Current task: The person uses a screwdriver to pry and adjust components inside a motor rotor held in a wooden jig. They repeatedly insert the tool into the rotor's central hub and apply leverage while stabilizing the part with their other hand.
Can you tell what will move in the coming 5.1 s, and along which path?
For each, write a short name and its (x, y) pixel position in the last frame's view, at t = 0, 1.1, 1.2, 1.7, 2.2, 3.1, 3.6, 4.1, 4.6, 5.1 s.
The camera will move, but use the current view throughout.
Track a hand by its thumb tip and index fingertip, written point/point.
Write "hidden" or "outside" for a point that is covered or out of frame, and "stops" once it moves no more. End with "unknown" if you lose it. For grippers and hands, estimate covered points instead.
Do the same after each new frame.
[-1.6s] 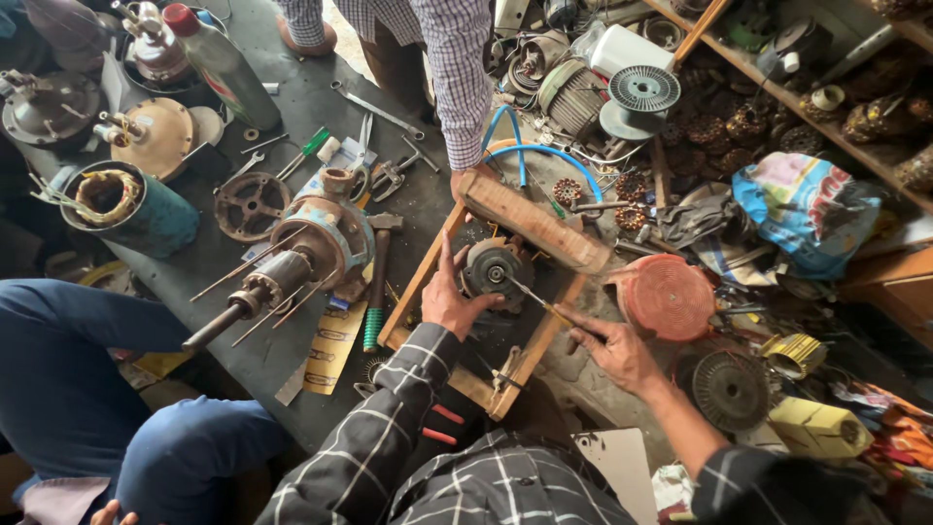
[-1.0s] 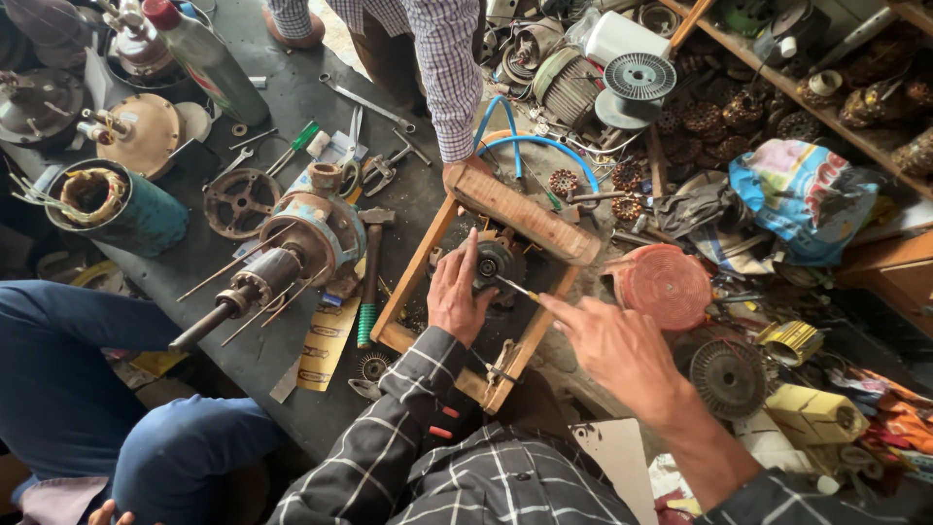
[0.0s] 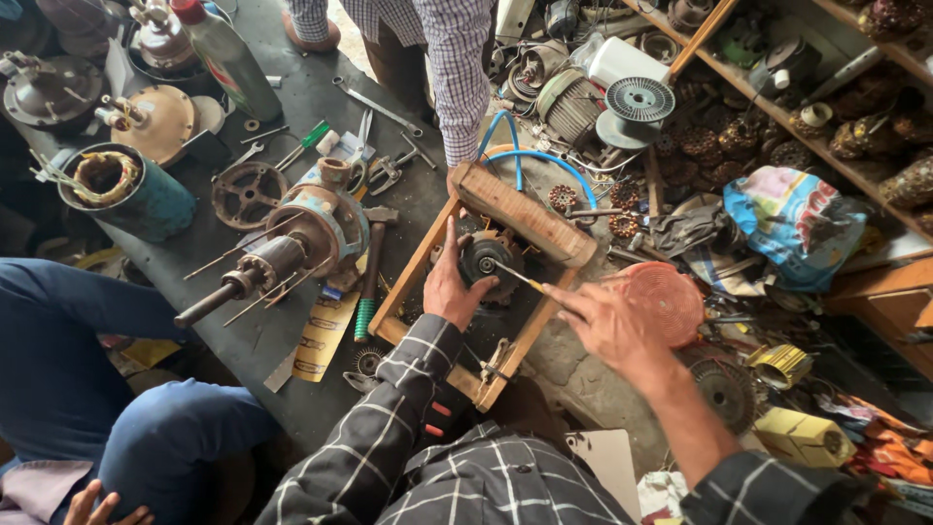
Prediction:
green and yellow screwdriver: (545, 289) (543, 292) (547, 295) (551, 299) (556, 287) (532, 318) (547, 307) (551, 309) (548, 298) (539, 287)
left hand: (493, 284)/(443, 214) (466, 277)/(471, 215) (467, 278)/(472, 216) (472, 274)/(478, 218) (472, 271)/(477, 216) (480, 274)/(484, 218) (483, 285)/(456, 215) (489, 282)/(454, 213) (484, 278)/(450, 220) (479, 284)/(455, 232)
right hand: (564, 317)/(550, 288) (565, 309)/(552, 288) (573, 320)/(560, 302) (573, 322)/(563, 295) (570, 297)/(555, 278) (531, 334)/(526, 298) (561, 339)/(553, 304) (554, 330)/(542, 297) (562, 320)/(547, 289) (573, 322)/(549, 286)

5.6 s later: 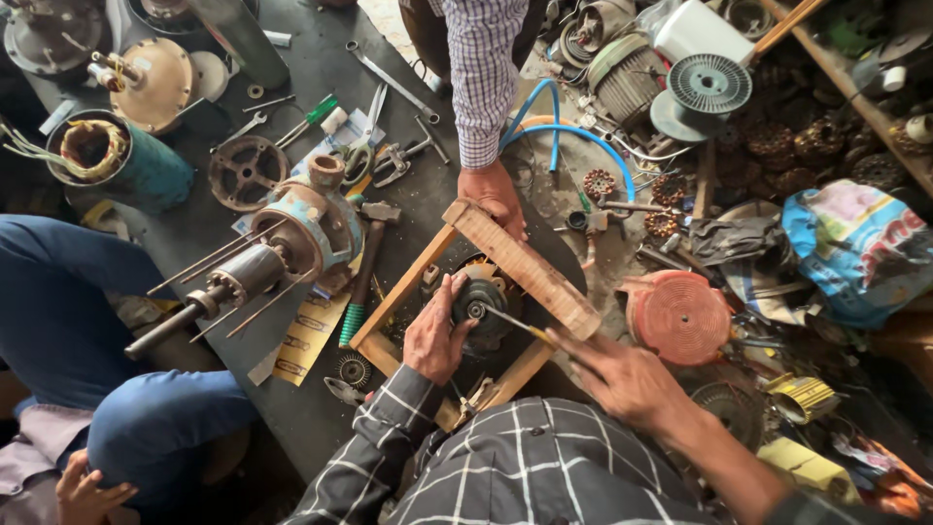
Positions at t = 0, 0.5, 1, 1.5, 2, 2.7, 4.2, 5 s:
green and yellow screwdriver: (542, 335) (537, 341) (535, 355) (532, 370) (499, 330) (538, 357) (543, 347) (535, 355)
right hand: (577, 376)/(554, 331) (582, 381)/(549, 339) (452, 328)/(467, 319) (555, 404)/(542, 369) (533, 339)/(540, 330) (558, 397)/(548, 356) (558, 380)/(554, 343) (543, 381)/(543, 343)

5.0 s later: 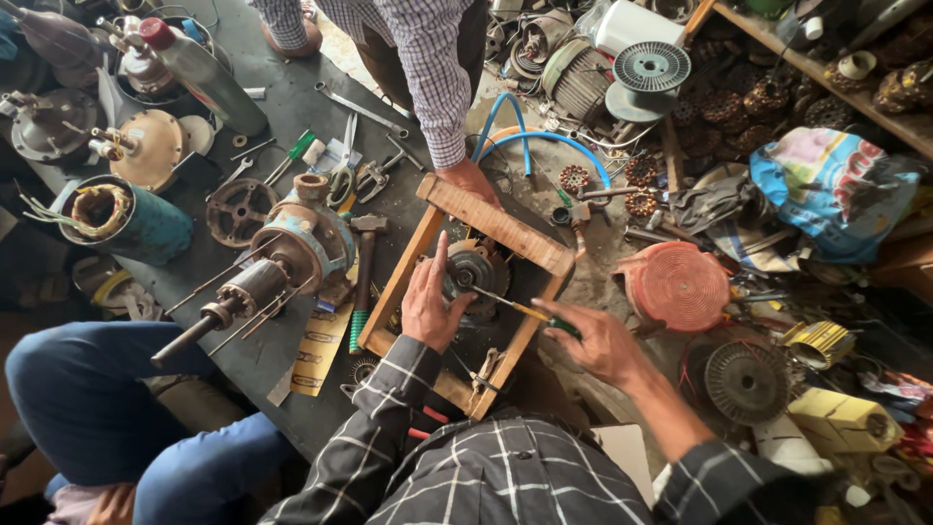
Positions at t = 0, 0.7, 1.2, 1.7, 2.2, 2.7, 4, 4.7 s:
green and yellow screwdriver: (534, 314) (531, 319) (526, 316) (516, 323) (536, 337) (540, 328) (536, 334) (542, 320)
left hand: (472, 300)/(438, 235) (465, 298)/(435, 233) (466, 297)/(437, 235) (468, 294)/(433, 239) (472, 300)/(438, 239) (452, 281)/(424, 221) (349, 345)/(348, 336) (349, 345)/(341, 327)
right hand: (546, 336)/(539, 301) (540, 343)/(535, 313) (542, 335)/(533, 312) (520, 341)/(533, 325) (545, 359)/(551, 340) (548, 353)/(545, 315) (554, 362)/(550, 326) (568, 349)/(567, 322)

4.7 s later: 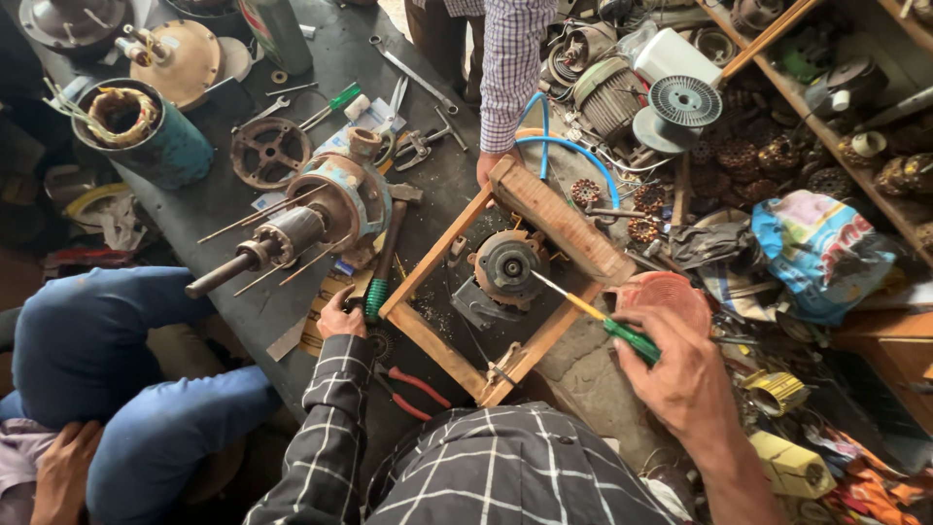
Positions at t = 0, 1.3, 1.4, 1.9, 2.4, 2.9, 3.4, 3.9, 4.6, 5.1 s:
green and yellow screwdriver: (592, 311) (539, 282) (541, 282) (551, 290) (550, 283) (554, 283) (551, 277) (552, 269) (559, 273) (585, 307)
wooden jig frame: (503, 283) (511, 284) (511, 285) (512, 285) (510, 284) (509, 284) (508, 283) (508, 283) (509, 284) (504, 303)
left hand: (356, 305)/(350, 285) (399, 294)/(395, 285) (399, 295)/(395, 286) (399, 294)/(396, 287) (400, 292)/(395, 286) (399, 292)/(394, 286) (399, 291)/(394, 286) (399, 290)/(393, 285) (403, 292)/(395, 286) (414, 298)/(399, 286)
right hand: (615, 343)/(618, 317) (549, 308)/(568, 281) (557, 306)/(579, 279) (555, 312)/(575, 286) (567, 305)/(591, 282) (565, 295)/(585, 274) (574, 290)/(595, 267) (565, 285)/(583, 261) (564, 295)/(584, 273) (617, 349)/(630, 351)

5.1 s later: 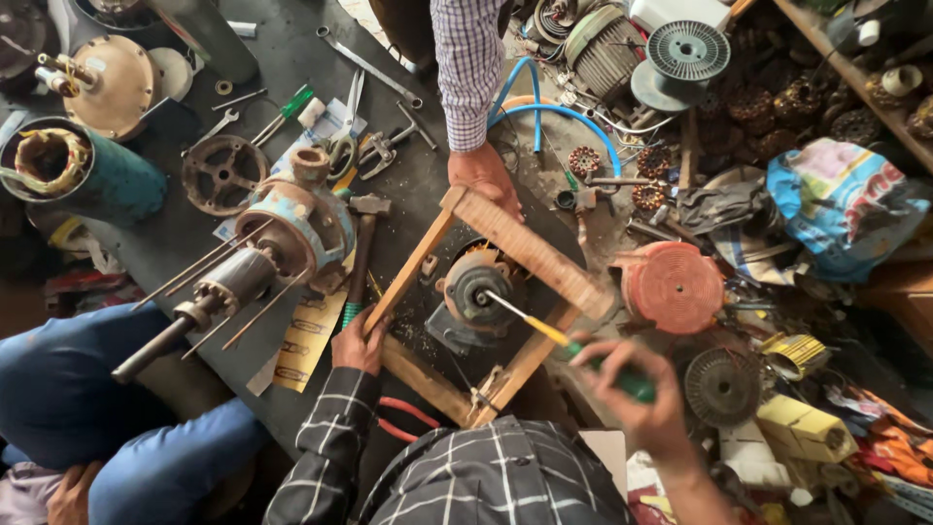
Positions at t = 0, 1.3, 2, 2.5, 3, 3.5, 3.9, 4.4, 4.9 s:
green and yellow screwdriver: (554, 334) (556, 321) (525, 346) (531, 348) (528, 353) (539, 358) (552, 354) (552, 354) (539, 344)
left hand: (387, 317)/(373, 304) (483, 301)/(445, 239) (475, 299)/(443, 238) (474, 301)/(457, 239) (474, 296)/(461, 236) (470, 301)/(459, 238) (475, 302)/(460, 240) (475, 296)/(459, 237) (475, 294)/(454, 239)
right hand: (590, 378)/(602, 382) (589, 356)/(616, 367) (573, 426)/(573, 427) (571, 424)/(572, 426) (555, 423)/(558, 427) (548, 404)/(562, 417) (563, 381)/(592, 398) (562, 390)/(589, 407) (553, 375)/(566, 398)

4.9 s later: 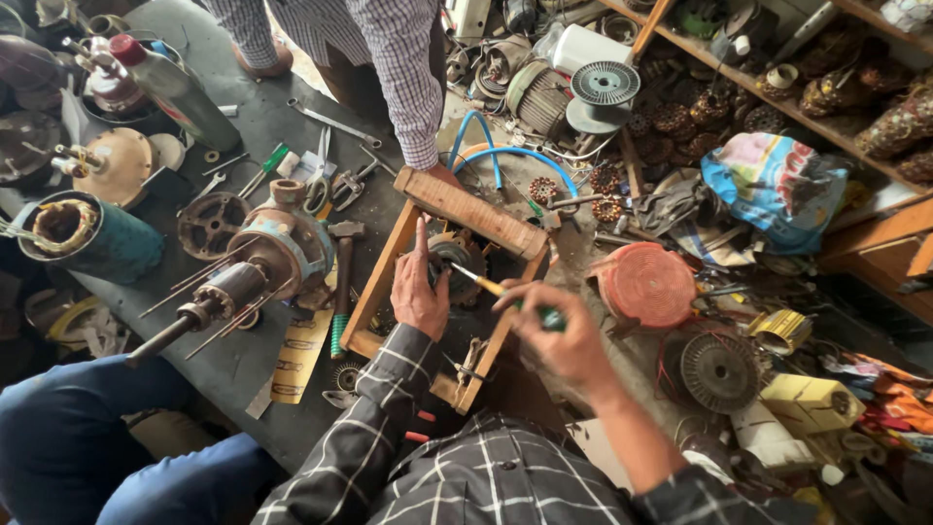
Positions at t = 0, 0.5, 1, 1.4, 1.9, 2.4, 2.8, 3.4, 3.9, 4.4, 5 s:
right hand: (513, 316)/(526, 330) (513, 319)/(529, 327) (511, 328)/(521, 338) (515, 358)/(516, 351) (527, 352)/(533, 352) (524, 360)/(532, 359) (531, 319)/(539, 329) (510, 345)/(520, 351) (516, 344)/(525, 347) (524, 313)/(542, 324) (527, 302)/(544, 313)

